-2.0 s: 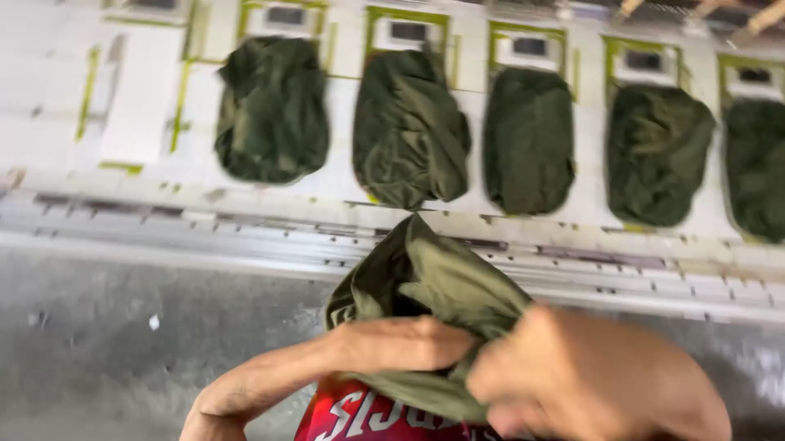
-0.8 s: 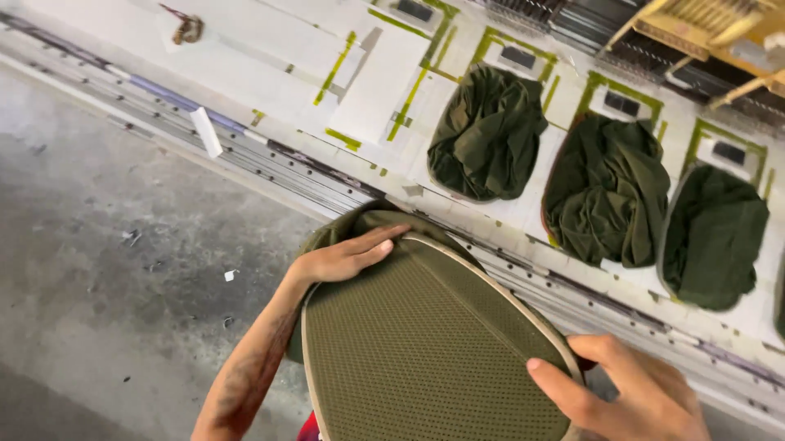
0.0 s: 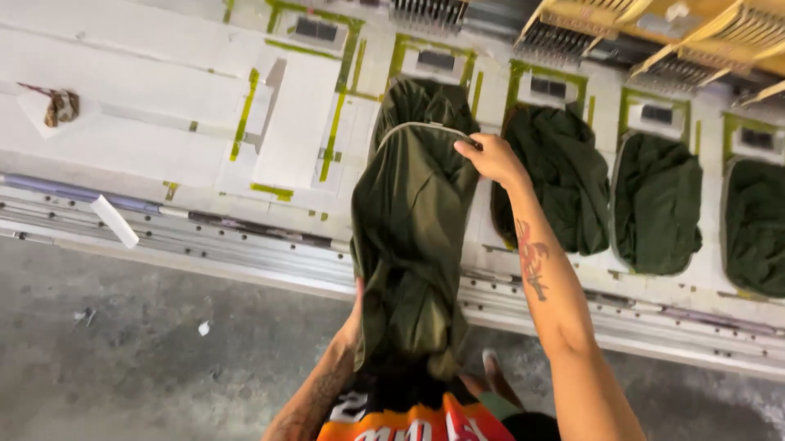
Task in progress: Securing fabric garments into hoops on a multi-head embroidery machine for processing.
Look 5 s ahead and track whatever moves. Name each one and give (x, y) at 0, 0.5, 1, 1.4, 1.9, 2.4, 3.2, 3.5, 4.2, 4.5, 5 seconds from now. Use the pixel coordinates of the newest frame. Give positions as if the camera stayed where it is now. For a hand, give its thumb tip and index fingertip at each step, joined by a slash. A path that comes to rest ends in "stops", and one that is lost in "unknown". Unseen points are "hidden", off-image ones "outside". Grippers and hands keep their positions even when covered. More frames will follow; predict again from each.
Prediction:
olive green shirt in embroidery hoop: (411, 233) (417, 218) (413, 211) (416, 203) (426, 208) (431, 250) (424, 230) (422, 241) (350, 183) (287, 147) (278, 94)
left hand: (411, 293)/(397, 299) (422, 258)/(394, 291) (366, 273)/(360, 221) (410, 260)/(409, 226) (358, 210)/(361, 201) (473, 209)/(474, 210) (446, 266)/(447, 226) (360, 251)/(361, 250) (290, 182)/(293, 182) (238, 138)/(237, 137) (231, 86)/(236, 76)
right hand: (461, 140)/(471, 141) (460, 292)/(471, 223) (452, 216)/(471, 200) (443, 221)/(471, 209) (457, 233)/(475, 235) (401, 245)/(389, 231) (475, 214)/(476, 207) (468, 225)/(474, 211) (397, 192)/(412, 171) (327, 154)/(346, 135) (310, 107)/(331, 87)

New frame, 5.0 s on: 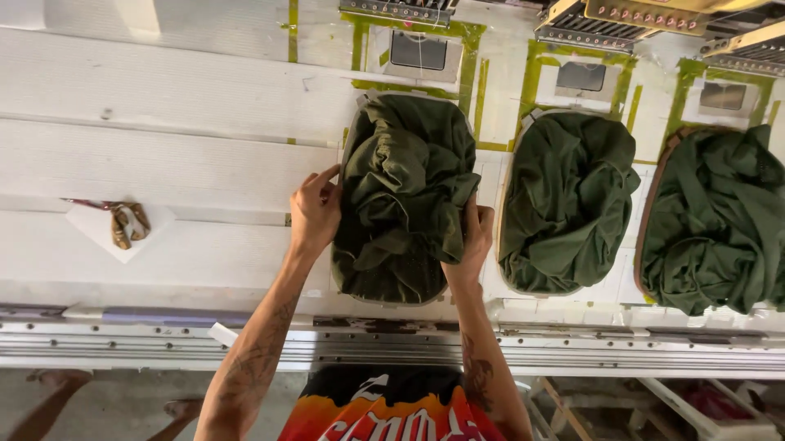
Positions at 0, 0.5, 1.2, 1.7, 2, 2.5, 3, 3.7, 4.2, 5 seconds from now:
olive green shirt in embroidery hoop: (405, 196) (403, 188) (407, 188) (405, 191) (411, 189) (412, 202) (421, 193) (413, 231) (403, 201) (409, 177)
left hand: (339, 186)/(340, 169) (340, 180)/(339, 164) (342, 182)/(341, 165) (343, 184)/(338, 161) (373, 217)/(365, 180) (368, 215)/(354, 181) (376, 235)/(358, 205) (375, 286)/(377, 271) (373, 212)/(321, 178) (390, 181)/(360, 164)
right hand: (452, 213)/(478, 187) (450, 203)/(473, 177) (440, 208)/(452, 208) (443, 207)/(456, 200) (434, 230)/(470, 204) (436, 245)/(477, 217) (442, 262)/(480, 231) (416, 274)/(433, 228) (521, 77)/(547, 48) (431, 177)/(458, 145)

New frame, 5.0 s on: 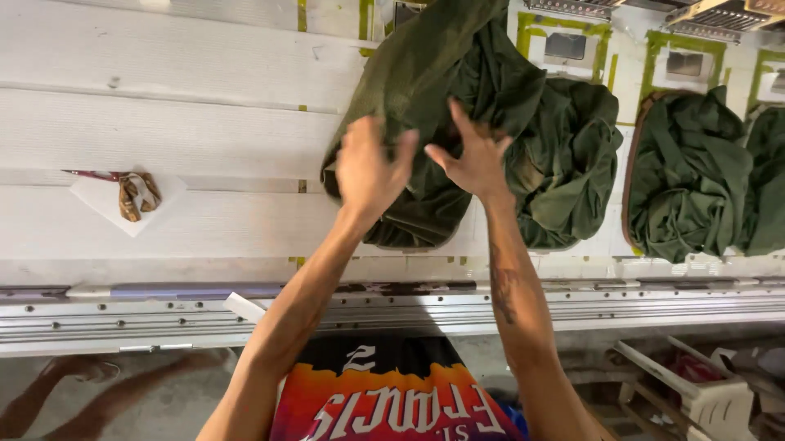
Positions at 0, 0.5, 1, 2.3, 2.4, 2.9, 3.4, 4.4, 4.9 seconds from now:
olive green shirt in embroidery hoop: (423, 135) (430, 167) (416, 168) (424, 178) (435, 171) (410, 158) (422, 143) (419, 144) (415, 127)
left hand: (408, 137)/(377, 123) (330, 176)/(338, 165) (317, 116)/(326, 121) (347, 120)/(332, 98) (430, 190)/(439, 131) (400, 115)/(384, 88) (377, 97)/(371, 57) (398, 53)/(381, 19) (421, 58)/(423, 20)
right hand: (443, 136)/(467, 104) (467, 280)/(482, 286) (402, 186)/(434, 160) (488, 64)/(493, 55) (447, 140)/(451, 99) (426, 99)/(434, 75) (460, 66)/(508, 28) (457, 15)/(471, 2) unknown

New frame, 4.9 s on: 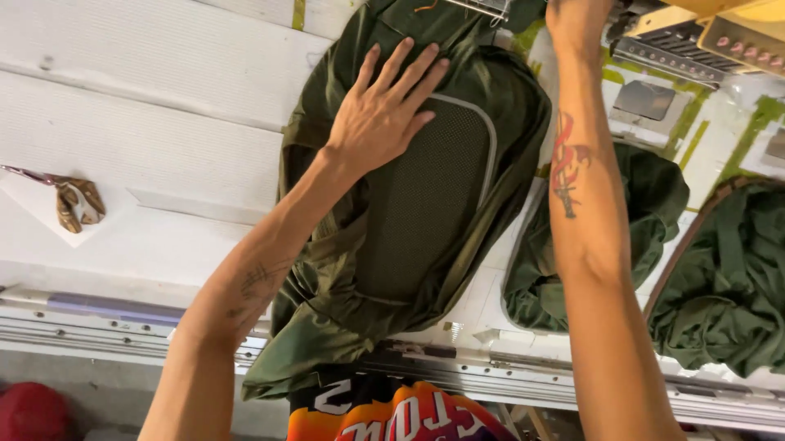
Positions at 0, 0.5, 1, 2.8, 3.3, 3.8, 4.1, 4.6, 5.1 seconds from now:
olive green shirt in embroidery hoop: (411, 196) (415, 202) (411, 209) (412, 201) (408, 203) (405, 196) (407, 202) (414, 215) (414, 215)
olive green shirt in embroidery hoop: (632, 227) (632, 227) (632, 227) (632, 227) (632, 227) (632, 227) (632, 227) (602, 243) (642, 273)
left hand: (436, 110)/(446, 63) (413, 107)/(405, 55) (321, 202)/(348, 168) (528, 154)/(521, 140) (531, 199)/(525, 188) (524, 149)/(561, 124) (539, 157)/(574, 128) (581, 318)/(578, 271) (580, 281)/(603, 287)

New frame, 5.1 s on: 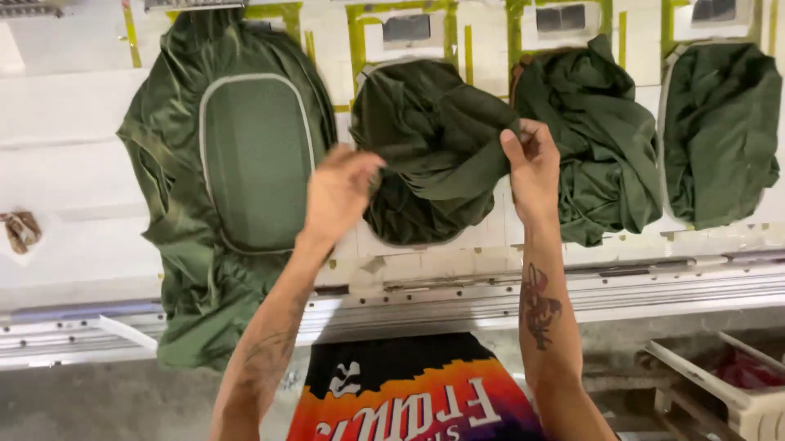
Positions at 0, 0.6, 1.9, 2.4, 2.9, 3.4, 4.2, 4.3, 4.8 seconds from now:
olive green shirt in embroidery hoop: (429, 149) (417, 152) (409, 142) (408, 126) (416, 162) (415, 159) (410, 159) (410, 157) (403, 164)
left hand: (364, 165)/(381, 163) (423, 176)/(374, 137) (346, 124)/(341, 123) (359, 138)/(348, 151) (350, 243)/(344, 239) (375, 241)/(378, 238) (370, 229)/(321, 223) (397, 201)/(343, 175) (331, 186)/(301, 175)
right hand: (505, 136)/(514, 127) (481, 107)/(481, 117) (498, 29)/outside (395, 189)/(387, 182) (473, 245)/(466, 235) (387, 127)/(383, 119) (388, 206)/(387, 186) (397, 212)/(389, 199) (401, 209)/(416, 183)

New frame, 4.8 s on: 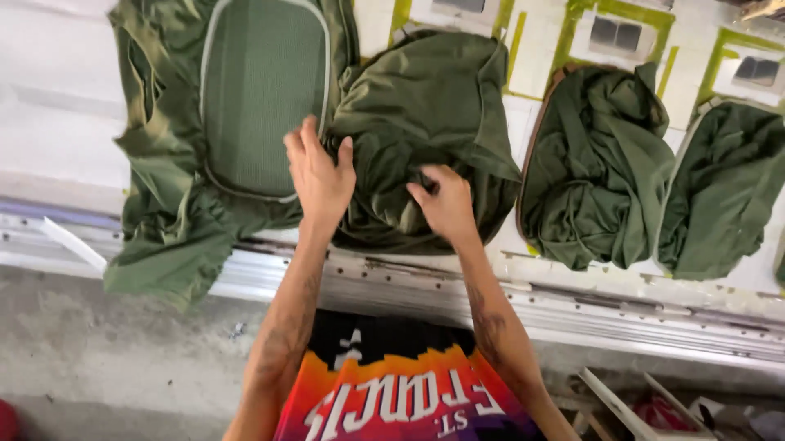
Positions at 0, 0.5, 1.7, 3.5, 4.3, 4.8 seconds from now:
olive green shirt in embroidery hoop: (423, 141) (414, 150) (424, 115) (424, 99) (425, 131) (434, 135)
left hand: (343, 143)/(314, 122) (352, 260)/(364, 223) (366, 85)/(379, 65) (467, 10)/outside (434, 260)/(456, 237) (411, 232)/(408, 204)
right hand: (409, 187)/(430, 165) (481, 138)/(483, 107) (526, 8)/outside unknown

